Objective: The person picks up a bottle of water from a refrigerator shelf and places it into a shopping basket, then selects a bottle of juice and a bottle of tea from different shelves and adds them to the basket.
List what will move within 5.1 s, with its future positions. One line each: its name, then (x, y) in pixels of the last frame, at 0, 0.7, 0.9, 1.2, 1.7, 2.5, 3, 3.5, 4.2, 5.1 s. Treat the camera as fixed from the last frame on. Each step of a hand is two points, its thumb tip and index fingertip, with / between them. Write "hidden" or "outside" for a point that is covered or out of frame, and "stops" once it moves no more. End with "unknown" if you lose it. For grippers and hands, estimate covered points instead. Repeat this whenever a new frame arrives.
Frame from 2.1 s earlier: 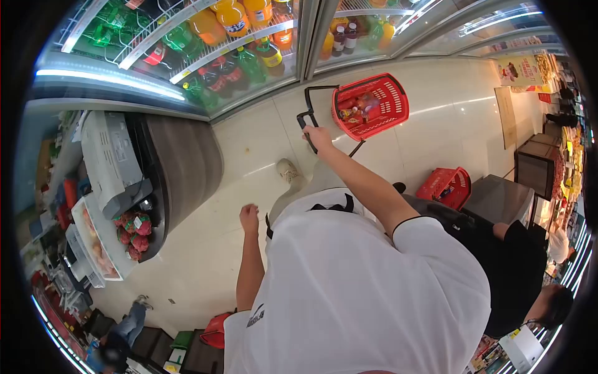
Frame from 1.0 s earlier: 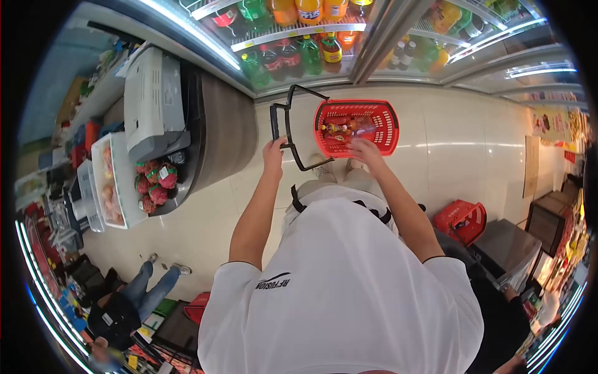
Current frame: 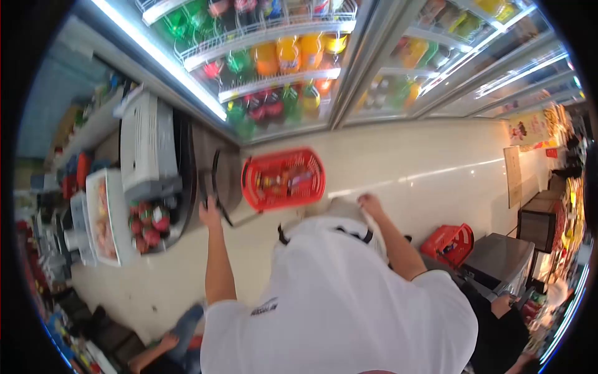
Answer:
orange drink bottle with white cap: (292, 178) (292, 178) (292, 178) (292, 178) (292, 176) (285, 184) (286, 207) (260, 191) (250, 198) (271, 232)
glass refrigerator door: (425, 58) (425, 58) (425, 58) (425, 58) (425, 58) (425, 58) (425, 58) (425, 58) (425, 58) (447, 26)
left hand: (209, 197)/(210, 200) (266, 240)/(260, 241) (270, 217)/(266, 219) (277, 191)/(274, 192) (280, 172)/(274, 175) (280, 183)/(278, 182) (272, 210)/(270, 205) (258, 188)/(242, 183) (254, 193)/(238, 187) (290, 225)/(274, 223)
right hand: (360, 199)/(360, 199) (350, 190)/(352, 188) (331, 182)/(334, 180) (321, 188)/(319, 181) (321, 184)/(320, 178) (317, 186)/(319, 180) (292, 213)/(283, 192) (267, 205)/(261, 189) (326, 120)/(330, 106) (409, 17)/(413, 23)

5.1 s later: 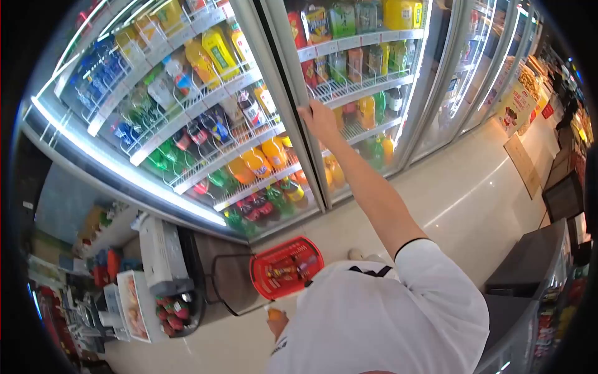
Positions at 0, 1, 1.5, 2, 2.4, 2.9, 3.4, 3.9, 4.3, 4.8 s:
orange drink bottle with white cap: (275, 316) (288, 218) (302, 224) (340, 195) (373, 141) (381, 116) (377, 62) (373, 57) (363, 60) (367, 60)
glass refrigerator door: (360, 79) (452, 146) (467, 131) (495, 123) (503, 128) (505, 121) (502, 119) (498, 119) (495, 123) (510, 122)
left hand: (284, 309)/(271, 309) (268, 198)/(288, 197) (285, 200)/(309, 205) (334, 169)/(345, 176) (383, 133)/(374, 124) (394, 108)/(384, 99) (390, 63)/(380, 51) (385, 57)/(372, 47) (372, 60)/(354, 47) (376, 57)/(359, 43)
right hand: (300, 109)/(309, 110) (470, 217)/(473, 206) (485, 205)/(499, 207) (509, 211)/(519, 207) (517, 212)/(525, 205) (513, 210)/(526, 206) (515, 201)/(520, 201) (513, 201)/(520, 203) (514, 204)/(522, 204) (517, 199)/(523, 205)

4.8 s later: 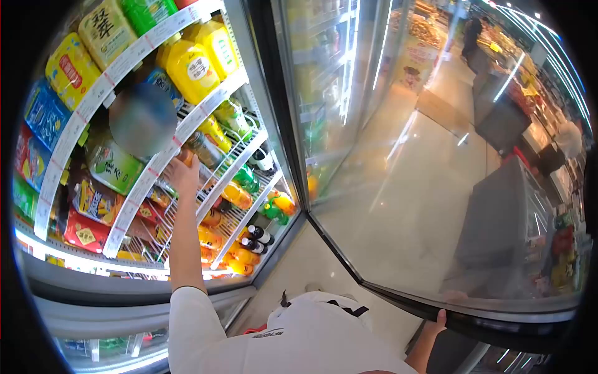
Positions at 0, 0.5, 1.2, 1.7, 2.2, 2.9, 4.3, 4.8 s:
red wheeled shopping basket: (254, 330) (254, 330) (254, 330) (254, 330) (254, 330) (254, 330) (254, 330) outside
glass refrigerator door: (425, 164) (412, 163) (410, 167) (388, 217) (382, 236) (293, 232) (174, 166) (174, 166)
left hand: (195, 157)/(166, 153) (194, 156)/(167, 152) (197, 181)/(166, 172) (271, 342)/(267, 336) outside outside outside outside
right hand: (445, 309)/(457, 299) (448, 305)/(459, 294) (431, 323)/(439, 308) (408, 330)/(417, 322) (377, 354)/(386, 353) outside/(245, 361) (315, 366)/(315, 362) outside/(274, 372)

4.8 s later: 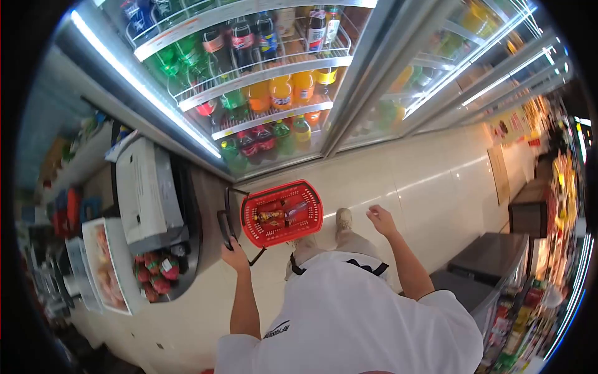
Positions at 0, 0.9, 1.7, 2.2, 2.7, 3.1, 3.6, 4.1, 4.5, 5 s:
red wheeled shopping basket: (282, 213) (284, 217) (304, 216) (315, 214) (334, 213) (354, 214) (361, 207) (361, 188) (360, 187) (365, 177)
left hand: (230, 237)/(229, 243) (273, 243)/(270, 246) (339, 238)/(332, 243) (370, 214)/(363, 218) (417, 196)/(409, 199) (428, 219)/(421, 223) (443, 189)/(437, 193) (450, 159)/(449, 162) (447, 154)/(445, 157) (442, 158)/(440, 157)
right hand: (369, 214)/(371, 211) (416, 258)/(415, 259) (433, 244)/(430, 247) (464, 203)/(463, 205) (470, 219)/(468, 222) (477, 209)/(475, 211) (476, 218)/(474, 221) (483, 195)/(481, 198) (490, 169)/(488, 172) (489, 180)/(487, 183)

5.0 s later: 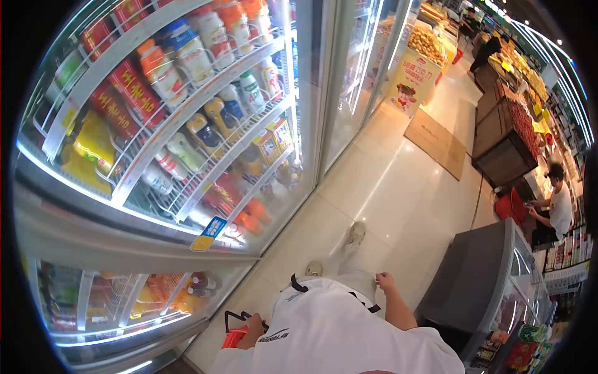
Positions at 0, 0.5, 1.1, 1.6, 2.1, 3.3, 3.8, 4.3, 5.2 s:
red wheeled shopping basket: (235, 338) (242, 323) (271, 289) (311, 251) hidden (367, 154) (389, 142) (393, 146) (387, 143)
left hand: (262, 322)/(259, 323) (267, 311)/(262, 311) (308, 275)/(301, 271) (340, 224)/(337, 228) (353, 217)/(346, 214) (384, 146)/(382, 148) (407, 147)/(405, 147) (407, 142)/(406, 144) (399, 132)/(397, 138)
right hand: (376, 274)/(377, 276) (385, 252)/(386, 254) (402, 202)/(402, 204) (425, 221)/(425, 225) (426, 203)/(425, 206) (441, 152)/(441, 156) (458, 133)/(457, 137) (451, 138)/(450, 142) (413, 55)/(411, 55)

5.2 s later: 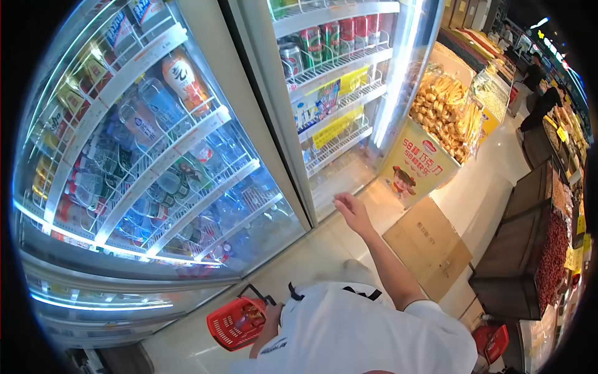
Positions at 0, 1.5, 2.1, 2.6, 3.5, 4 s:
red wheeled shopping basket: (237, 323) (273, 325) (280, 332) (286, 330) (292, 326) (286, 343)
left hand: (281, 304)/(277, 307) (336, 310)/(331, 316) (348, 319)/(343, 323) (346, 310)/(336, 316) (359, 302)/(349, 303) (340, 336)/(336, 338)
right hand: (338, 203)/(337, 197) (265, 67)/(285, 30) (260, 75)/(278, 33) (260, 76)/(276, 34) (356, 304)/(349, 306) (352, 331)/(350, 318)

